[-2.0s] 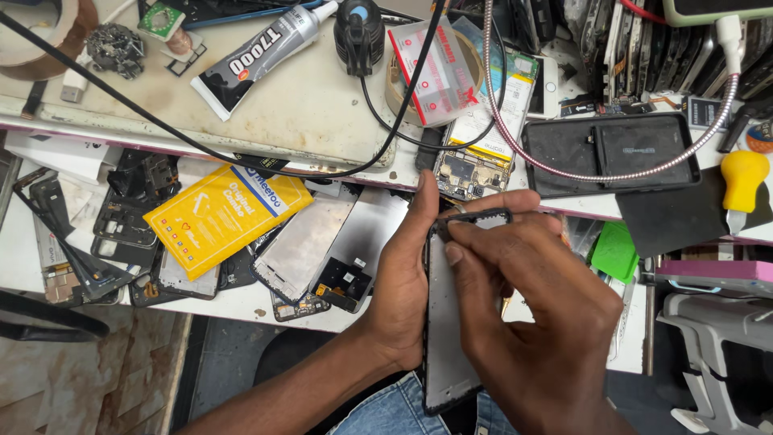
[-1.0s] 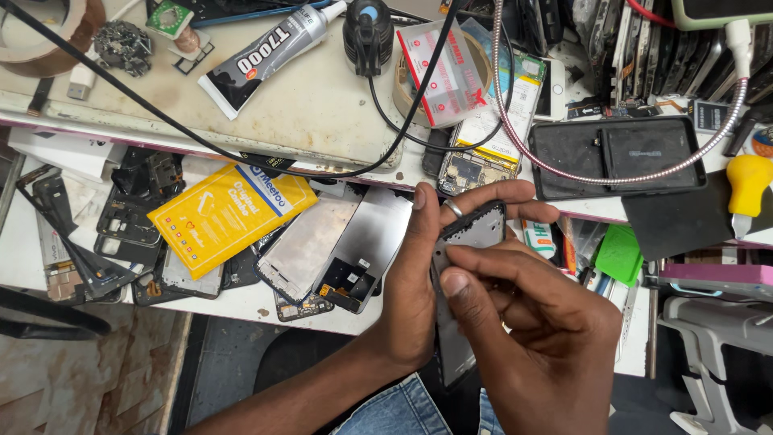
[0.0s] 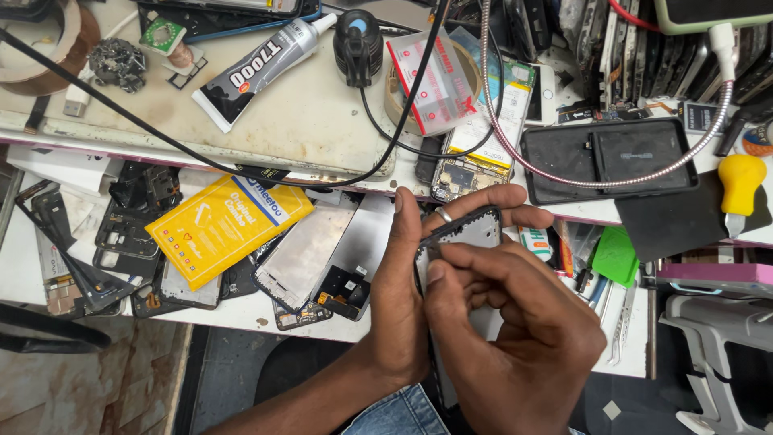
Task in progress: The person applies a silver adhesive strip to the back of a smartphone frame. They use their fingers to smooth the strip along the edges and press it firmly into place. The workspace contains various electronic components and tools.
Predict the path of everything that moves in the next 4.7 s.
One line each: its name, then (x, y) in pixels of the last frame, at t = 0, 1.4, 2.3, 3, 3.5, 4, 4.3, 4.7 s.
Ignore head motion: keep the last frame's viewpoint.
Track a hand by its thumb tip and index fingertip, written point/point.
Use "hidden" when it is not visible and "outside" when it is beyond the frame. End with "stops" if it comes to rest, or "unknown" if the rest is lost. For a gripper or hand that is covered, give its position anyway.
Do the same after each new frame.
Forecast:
smartphone frame with silver plate and black rim: (465, 308) (445, 303) (427, 273) (417, 259) (432, 275) (453, 284) (464, 301) (513, 251)
small silver metal strip blade: (434, 255) (416, 306) hidden hidden (505, 332) hidden hidden hidden
left hand: (387, 185)/(522, 198) (375, 160)/(509, 182) (328, 140)/(457, 152) (317, 134)/(438, 144) (332, 132)/(465, 148) (336, 128)/(479, 155) (334, 139)/(498, 163) (423, 205)/(468, 209)
right hand: (439, 272)/(450, 244) (453, 323)/(428, 300) (445, 328)/(414, 298) (438, 338)/(412, 311) (526, 336)/(516, 325) (527, 347)/(517, 342) (532, 343)/(536, 347) (551, 320)/(557, 331)

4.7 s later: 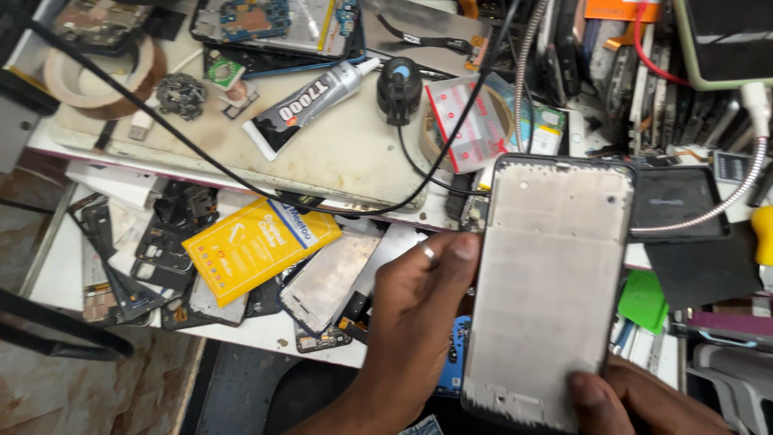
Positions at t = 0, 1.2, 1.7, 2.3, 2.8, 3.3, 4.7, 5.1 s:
smartphone frame with silver plate and black rim: (546, 294) (580, 281) (483, 366) (481, 366) (479, 367) (482, 369) (475, 372) (476, 370)
small silver metal strip blade: hidden hidden hidden hidden (539, 345) (504, 328) (503, 334) (509, 336)
left hand: (467, 244)/(507, 250) (457, 322)/(469, 314) (421, 289)/(432, 261) (513, 379)/(549, 368) (438, 293)/(505, 284) (430, 312)/(489, 293) (439, 348)/(494, 307) (444, 363)/(499, 312)
right hand: (580, 368)/(585, 380) (631, 355)/(632, 362) (551, 417)/(585, 423) (520, 408)/(528, 390) (550, 358)/(546, 341) (514, 320)/(512, 310) (513, 345)/(506, 326) (521, 344)/(514, 330)

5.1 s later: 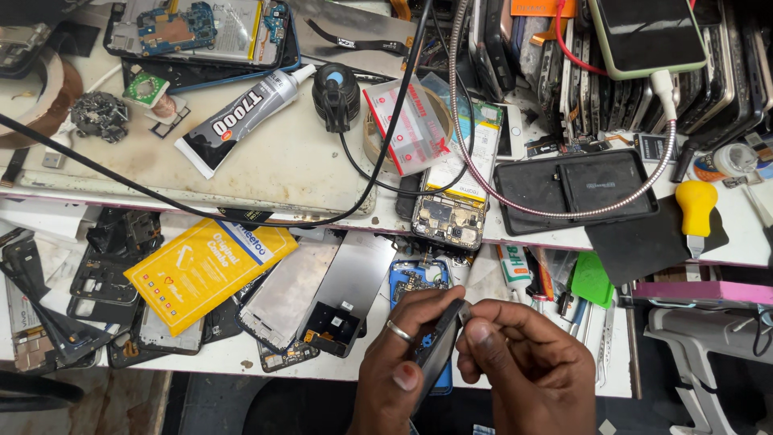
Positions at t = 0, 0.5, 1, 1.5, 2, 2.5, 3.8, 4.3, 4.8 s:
smartphone frame with silver plate and black rim: (435, 356) (437, 353) (423, 366) (436, 364) (439, 362) (448, 361) (441, 355) (402, 341) (404, 318)
small silver metal strip blade: (465, 319) (473, 323) (476, 326) (463, 300) (462, 291) (464, 287) (464, 303) (459, 300) (455, 297)
left hand: (400, 355)/(454, 297) (431, 356)/(459, 298) (391, 309)/(444, 280) (386, 313)/(440, 281) (399, 317)/(445, 277) (412, 313)/(449, 275) (387, 293)/(442, 282) (380, 320)/(417, 305) (362, 293)/(426, 280)
right hand: (476, 324)/(470, 312) (483, 328)/(485, 315) (488, 327)/(490, 323) (474, 305)/(480, 285) (472, 299)/(476, 283) (471, 300)/(475, 279) (474, 308)/(482, 281) (450, 332)/(458, 325) unknown

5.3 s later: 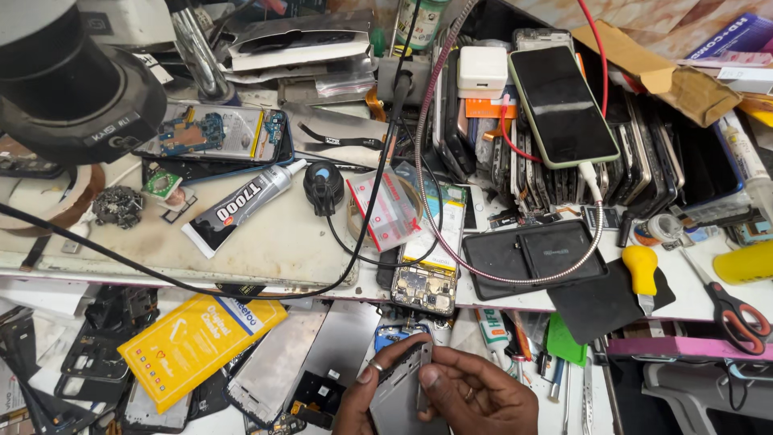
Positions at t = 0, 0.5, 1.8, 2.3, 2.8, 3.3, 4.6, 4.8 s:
smartphone frame with silver plate and black rim: (402, 405) (410, 410) (395, 410) (396, 419) (406, 426) stops
small silver metal strip blade: (425, 372) (422, 380) (409, 393) (407, 392) (416, 380) (423, 374) (411, 392) (418, 383)
left hand: (367, 364)/(420, 342) (380, 390)/(414, 344) (370, 365)/(410, 335) (353, 359)/(416, 338) (352, 356)/(416, 343) (350, 358)/(416, 341) (361, 365)/(418, 342) (354, 362)/(420, 345)
right hand: (432, 370)/(437, 353) (428, 379)/(426, 366) (416, 387)/(412, 367) (413, 387)/(409, 368) (420, 375)/(423, 357) (428, 366)/(427, 352) (415, 384)/(416, 367) (422, 377)/(425, 357)

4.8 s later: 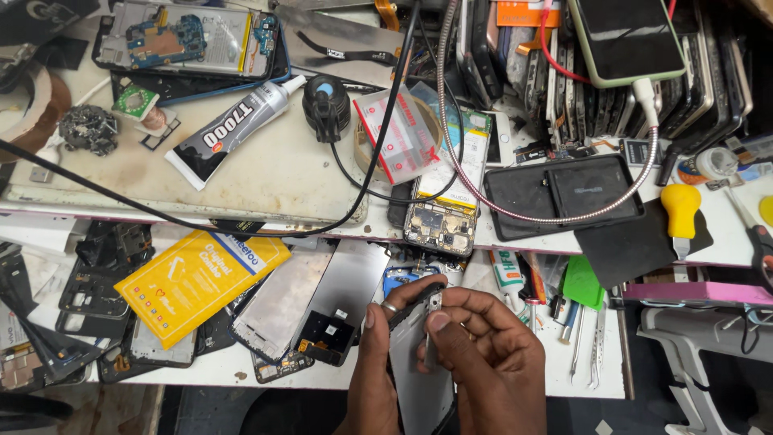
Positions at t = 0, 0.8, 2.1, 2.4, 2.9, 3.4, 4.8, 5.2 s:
smartphone frame with silver plate and black rim: (422, 369) (423, 366) (412, 369) (417, 369) (424, 379) (424, 377) (426, 390) (424, 391)
small silver metal strip blade: (432, 326) (429, 326) (398, 359) (398, 358) (402, 337) (405, 353) (404, 329) (406, 329)
left hand: (364, 305)/(435, 287) (368, 307)/(431, 285) (355, 302)/(426, 285) (361, 302)/(429, 288) (370, 298)/(439, 292) (374, 296)/(439, 292) stops
right hand: (438, 321)/(440, 300) (435, 320)/(434, 302) (404, 350)/(401, 330) (403, 350)/(403, 333) (409, 340)/(412, 320) (414, 336)/(412, 323) (415, 339)/(410, 318) (420, 337)/(415, 319)

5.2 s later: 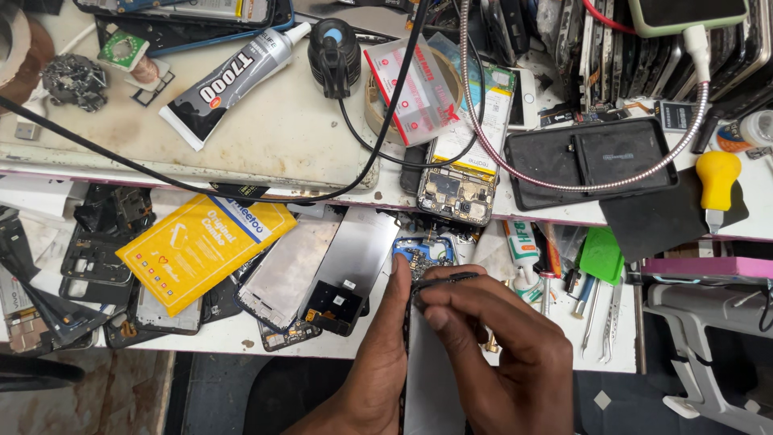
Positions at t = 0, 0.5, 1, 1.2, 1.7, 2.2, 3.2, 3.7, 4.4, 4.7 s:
smartphone frame with silver plate and black rim: (436, 366) (433, 365) (433, 363) (435, 359) (438, 360) (438, 353) (441, 344) (438, 340) (431, 337) (432, 337)
small silver metal strip blade: (419, 303) (416, 310) (416, 280) (411, 329) (414, 303) (416, 311) (423, 301) (418, 299) (407, 322) (406, 336)
left hand: (387, 265)/(439, 259) (388, 253)/(436, 255) (388, 254)/(426, 256) (389, 250)/(456, 262) (387, 248)/(468, 271) (387, 243)/(466, 263) (403, 256)/(457, 256) (398, 248)/(468, 256) (388, 248)/(461, 253) (393, 243)/(470, 248)
right hand: (435, 312)/(429, 294) (433, 312)/(426, 299) (437, 304)/(430, 289) (431, 323)/(421, 314) (435, 319)/(427, 306) (428, 318)/(423, 305) (436, 315)/(430, 293) (433, 315)/(425, 291) (426, 326)/(414, 304) (427, 330)/(415, 311)

